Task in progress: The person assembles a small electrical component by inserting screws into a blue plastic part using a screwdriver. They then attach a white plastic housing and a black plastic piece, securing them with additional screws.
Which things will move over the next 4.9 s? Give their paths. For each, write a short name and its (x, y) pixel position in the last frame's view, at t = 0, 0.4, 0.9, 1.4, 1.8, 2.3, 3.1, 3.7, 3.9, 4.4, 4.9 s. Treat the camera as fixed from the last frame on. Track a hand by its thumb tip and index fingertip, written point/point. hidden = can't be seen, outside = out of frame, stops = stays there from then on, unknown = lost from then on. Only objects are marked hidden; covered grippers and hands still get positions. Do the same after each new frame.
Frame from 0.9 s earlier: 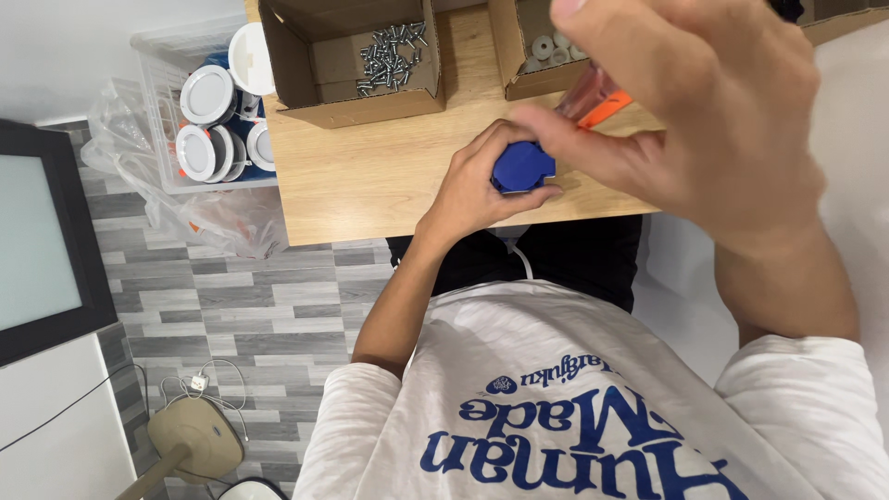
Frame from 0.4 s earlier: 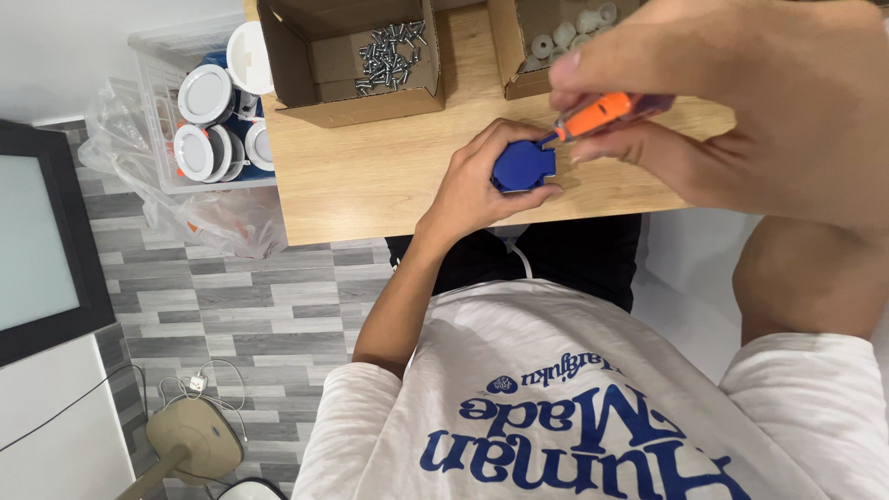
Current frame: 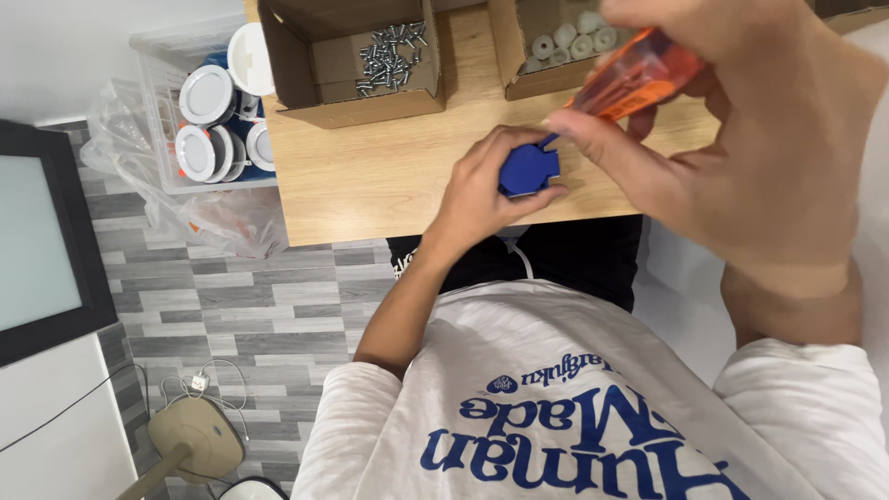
orange-handled screwdriver: (583, 108) (616, 121) (618, 56) (472, 37) (477, 37) (564, 52) (642, 175) (639, 246) (623, 264) (586, 246) (535, 264)
small silver screw: hidden hidden hidden (386, 36) (382, 30) (397, 58) (413, 164) (417, 224) (423, 237) (439, 232) (456, 303)
left hand: (569, 201)/(544, 145) (571, 201)/(545, 151) (564, 200)/(538, 150) (561, 198)/(525, 142) (562, 202)/(527, 142) (458, 165)/(438, 131) (439, 158)/(426, 142) (434, 214)/(429, 216) (437, 219)/(431, 223) (443, 217)/(439, 230) (522, 301)/(490, 232)
right hand: (545, 114)/(625, 31) (615, 127)/(676, 51) (675, 87)/(691, 52) (486, 53)/(514, 59) (497, 56)/(540, 51) (607, 60)/(699, 33) (715, 191)/(811, 182) (701, 270)/(794, 268) (681, 289)/(791, 304) (610, 266)/(707, 250) (530, 272)/(620, 205)

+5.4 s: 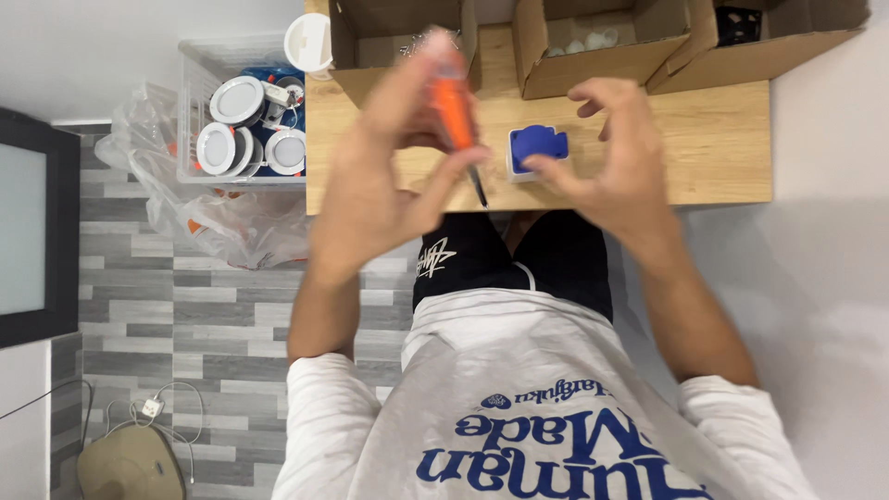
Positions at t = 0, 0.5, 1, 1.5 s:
orange-handled screwdriver: (458, 132) (456, 60) (537, 70) (564, 80)
blue plastic part with white housing: (535, 150) (544, 149) (555, 145) (553, 148)
small silver screw: (486, 207) (519, 121) (562, 122) (567, 129)
left hand: (490, 159)/(444, 54) (472, 71)/outside (551, 77)/outside (590, 94)/(592, 27)
right hand: (524, 171)/(576, 101) (536, 179)/(537, 131) (540, 174)/(544, 125) (538, 176)/(545, 121)

